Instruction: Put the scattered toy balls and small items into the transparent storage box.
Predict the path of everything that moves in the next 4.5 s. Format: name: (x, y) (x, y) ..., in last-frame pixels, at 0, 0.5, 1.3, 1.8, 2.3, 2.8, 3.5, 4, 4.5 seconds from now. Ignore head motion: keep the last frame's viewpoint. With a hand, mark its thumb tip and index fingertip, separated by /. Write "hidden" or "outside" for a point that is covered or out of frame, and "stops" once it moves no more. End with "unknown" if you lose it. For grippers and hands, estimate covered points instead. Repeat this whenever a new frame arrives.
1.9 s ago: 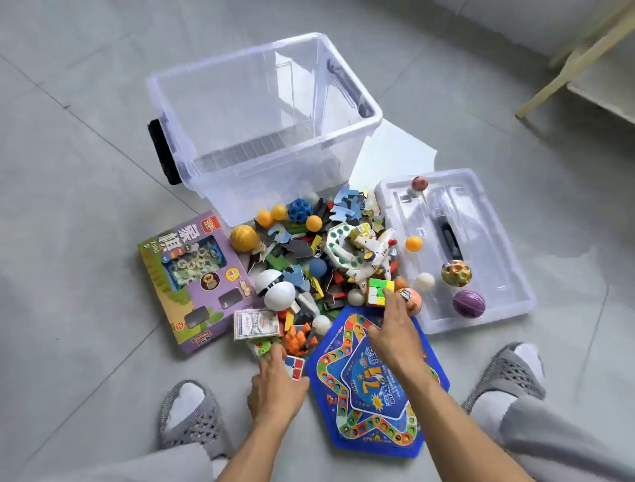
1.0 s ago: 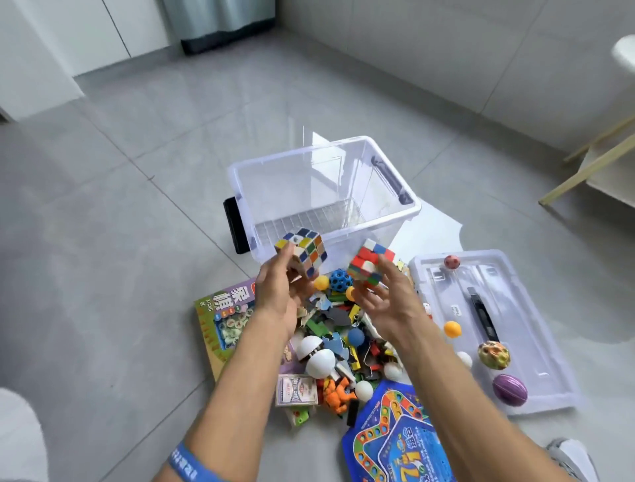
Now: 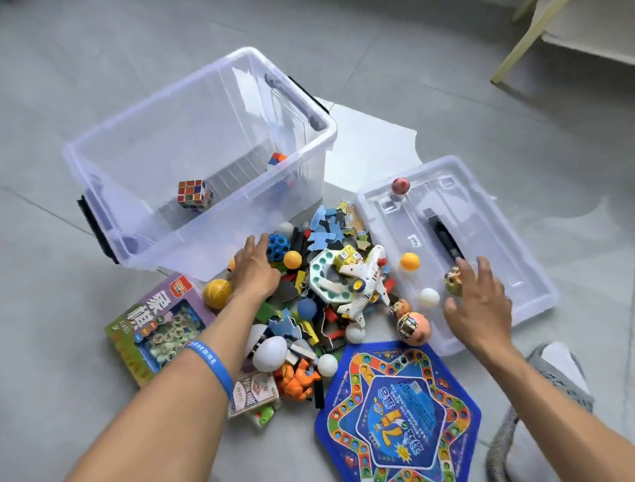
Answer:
blue knobbly ball: (277, 246) (278, 255) (202, 201) (288, 191) stops
gold patterned ball: (454, 281) (456, 276) (200, 144) (167, 255) stops
peach ball with black lettering: (414, 328) (414, 328) (414, 328) (414, 328) (412, 321) (329, 325) (267, 354) (230, 371) (259, 331)
purple ball: (483, 320) (483, 320) (483, 320) (483, 320) (471, 313) (407, 320) (318, 375) (326, 366) (334, 356)
yellow mini basketball: (218, 293) (218, 293) (218, 293) (218, 293) (218, 293) (218, 293) (226, 289) (198, 339) (212, 310)
white ball toy with black band: (265, 349) (265, 349) (265, 349) (265, 349) (265, 349) (265, 349) (265, 349) (252, 335) (316, 311)
left hand: (270, 274)/(268, 237) (288, 260)/(275, 242) (159, 248)/(189, 248) (332, 311)/(333, 305) (413, 348)/(427, 320) (320, 303)/(312, 312) (228, 296)/(216, 277) (188, 343)/(186, 332) (178, 324)/(184, 314)
right hand: (452, 305)/(459, 268) (453, 281)/(454, 266) (320, 207)/(321, 209) (446, 338)/(438, 332) (476, 337)/(465, 301) (406, 311)/(391, 311) (279, 363)/(287, 363) (248, 358)/(264, 334) (294, 338)/(299, 356)

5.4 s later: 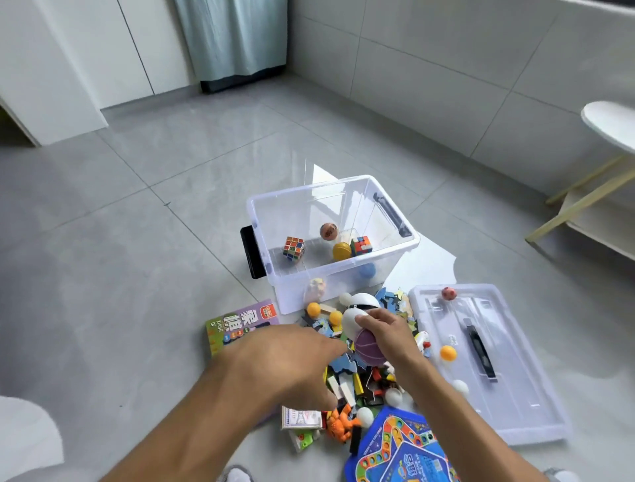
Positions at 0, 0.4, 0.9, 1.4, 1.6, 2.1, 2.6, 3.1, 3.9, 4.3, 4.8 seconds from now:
peach ball with black lettering: (328, 232) (346, 244) stops
purple ball: (370, 346) (343, 236) (326, 249) stops
white ball toy with black band: (359, 315) (335, 291) (310, 266) stops
orange ping-pong ball: (365, 320) (365, 320) (365, 320) (365, 320) (365, 320) (365, 320) (365, 319) (361, 323) (290, 261) stops
orange ping-pong ball: (449, 353) (449, 353) (449, 353) (449, 353) (449, 353) (449, 353) (449, 353) (440, 345) (332, 255) (337, 236) (337, 236)
white ping-pong ball: (364, 416) (364, 416) (364, 416) (364, 416) (364, 416) (372, 411) (361, 328) (355, 331) (296, 251) (306, 275) (306, 275)
white ping-pong ball: (394, 397) (394, 397) (394, 397) (394, 397) (394, 397) (394, 394) hidden hidden (322, 263) hidden hidden
left hand: (343, 372)/(351, 329) (346, 338)/(351, 304) (365, 348)/(370, 313) (328, 412)/(331, 397) (369, 422)/(372, 413) (378, 415)/(378, 405) (373, 323)/(371, 313) (373, 311)/(368, 317) (286, 262)/(303, 262) (323, 322)/(319, 308) (351, 318)/(347, 304)
right hand: (357, 313)/(358, 316) (354, 213)/(348, 231) (375, 405)/(367, 404) (420, 437)/(411, 437) (425, 423)/(420, 418) (387, 390)/(397, 396) (452, 364)/(452, 360) (439, 334)/(442, 335) (397, 263)/(366, 271) (378, 323)/(372, 322) (384, 359)/(376, 353)

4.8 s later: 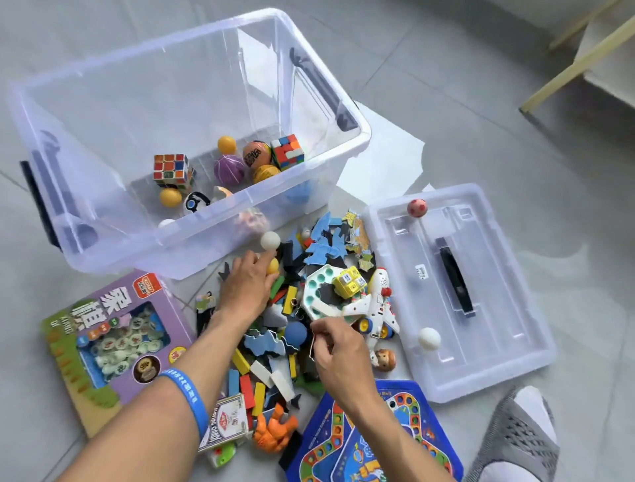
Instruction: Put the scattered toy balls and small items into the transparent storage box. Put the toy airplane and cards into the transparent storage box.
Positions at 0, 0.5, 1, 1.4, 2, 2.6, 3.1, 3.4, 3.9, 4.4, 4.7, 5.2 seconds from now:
orange ping-pong ball: hidden hidden hidden (294, 389) (156, 178) (182, 248) stops
orange ping-pong ball: (271, 265) (286, 293) (303, 324) (320, 357) (169, 159) (200, 184) stops
white ping-pong ball: (430, 339) (416, 341) (401, 344) (378, 400) (205, 157) hidden hidden hidden hidden hidden hidden hidden
white ping-pong ball: (270, 241) (270, 242) (272, 244) (352, 346) (209, 139) hidden hidden hidden hidden hidden hidden hidden
white and teal pegboard toy: (325, 293) (325, 293) (325, 293) (325, 293) (325, 293) (325, 293) (332, 289) (321, 285) (262, 320) (137, 142) (159, 180) (159, 180)
white and yellow toy airplane: (376, 309) (376, 309) (376, 309) (376, 309) (376, 309) (376, 309) (375, 307) (365, 338) (337, 351) (213, 158) (236, 147) (236, 147)
pack of playing cards: (223, 421) (223, 421) (223, 421) (223, 421) (223, 421) (223, 421) (223, 421) (223, 421) (223, 421) (223, 421) (223, 421) (242, 415)
left hand: (279, 271)/(272, 251) (271, 253)/(270, 230) (286, 254)/(288, 237) (362, 379)/(383, 346) outside/(100, 188) (288, 336)/(284, 321) (333, 297)/(325, 295) (322, 321)/(314, 322) (226, 397)/(220, 399) (64, 327)/(106, 318) (219, 475)/(221, 444) (230, 440)/(224, 390)
right hand: (325, 334)/(314, 325) (422, 349)/(419, 331) (379, 332)/(375, 329) (360, 354)/(338, 327) (293, 148)/(246, 167) (382, 345)/(382, 338) (360, 341)/(394, 305) (374, 371)/(392, 353) outside/(351, 405) (295, 293)/(279, 295) (322, 466)/(313, 469) (279, 476)/(260, 420)

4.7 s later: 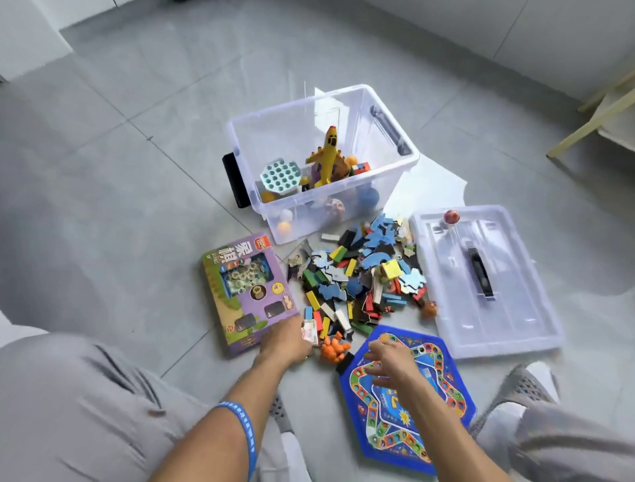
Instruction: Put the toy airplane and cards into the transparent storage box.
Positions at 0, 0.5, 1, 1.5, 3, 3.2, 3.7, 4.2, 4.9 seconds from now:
pack of playing cards: (310, 332) (314, 332) (324, 313) (300, 158) hidden hidden hidden hidden hidden
orange toy tiger: (334, 349) (335, 345) (367, 338) (367, 171) (333, 203) (333, 203) hidden hidden hidden
green and orange toy: (299, 353) (299, 353) (299, 353) (299, 353) (385, 287) (386, 300) (377, 301) (315, 302) (291, 168)
small yellow cube toy: (391, 269) (391, 269) (391, 269) (391, 269) (441, 308) (435, 321) (420, 351) (378, 305) (316, 153)
small doll head toy: (429, 309) (429, 309) (429, 309) hidden hidden (425, 320) (417, 330) (373, 287) (350, 158)
left hand: (307, 343)/(307, 331) (305, 346)/(304, 314) (335, 314)/(325, 312) (249, 167)/(289, 188) (393, 284)/(388, 262) (394, 297)/(388, 273) (392, 291)/(386, 283) (320, 271)/(327, 273) (311, 249)/(323, 258)
right hand: (372, 346)/(365, 349) (338, 369)/(328, 332) (367, 325)/(361, 324) (398, 173)/(366, 191) (430, 286)/(435, 286) (430, 317)/(430, 296) (423, 306)/(424, 301) (391, 268)/(378, 262) (405, 273)/(389, 280)

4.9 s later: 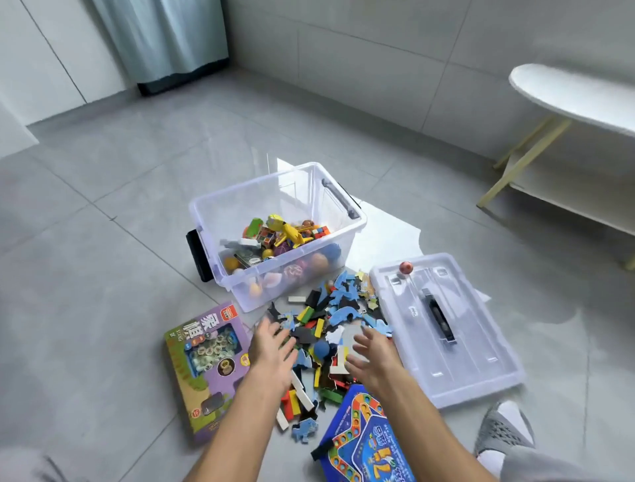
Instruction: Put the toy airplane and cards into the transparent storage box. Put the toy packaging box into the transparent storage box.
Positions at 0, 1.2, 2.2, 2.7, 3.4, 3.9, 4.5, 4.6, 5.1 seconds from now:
small smooth blue ball: (320, 349) hidden (297, 350) (229, 248) (238, 241) stops
small red spotted ball: (406, 267) (415, 274) (343, 346) (266, 242) (270, 229) stops
purple Chinese chess box: (213, 366) (213, 366) (213, 366) (213, 366) (213, 366) (215, 361) (229, 360) (229, 357) (279, 341)
left hand: (271, 318)/(285, 325) (352, 349)/(342, 305) (293, 329)/(300, 331) (235, 294)/(246, 300) (277, 393)/(281, 392) (226, 395)/(218, 394) (232, 375)/(205, 399) (234, 371)/(217, 395) (296, 369)/(303, 376)
right hand: (363, 330)/(350, 338) (405, 279)/(404, 272) (340, 319)/(329, 324) (319, 290)/(310, 298) (357, 417)/(343, 422) (299, 404)/(292, 406) (301, 438)/(294, 439) (301, 440)/(294, 441) (304, 368)/(313, 361)

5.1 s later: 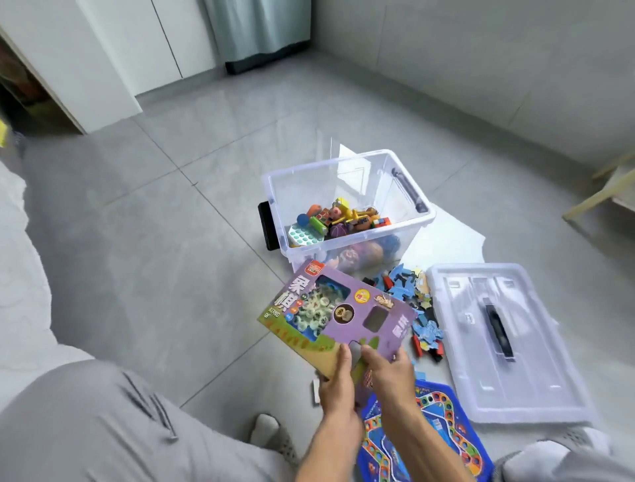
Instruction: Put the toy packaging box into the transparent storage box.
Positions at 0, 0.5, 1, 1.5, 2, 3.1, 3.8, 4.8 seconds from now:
purple Chinese chess box: (335, 318) (406, 280) (393, 294) (386, 305) (393, 300) (377, 275) (328, 219) (328, 219)
left hand: (351, 346)/(355, 354) (339, 274)/(341, 285) (354, 280)/(346, 284) (352, 283)/(349, 291) (351, 283)/(353, 291) (294, 255)/(316, 269) (326, 256)/(338, 269) (360, 372)/(351, 366)
right hand: (359, 346)/(368, 342) (505, 299)/(487, 277) (489, 289)/(478, 295) (479, 305)/(475, 291) (474, 293)/(464, 297) (462, 284)/(452, 268) (402, 329)/(396, 325) (402, 416)/(398, 416)

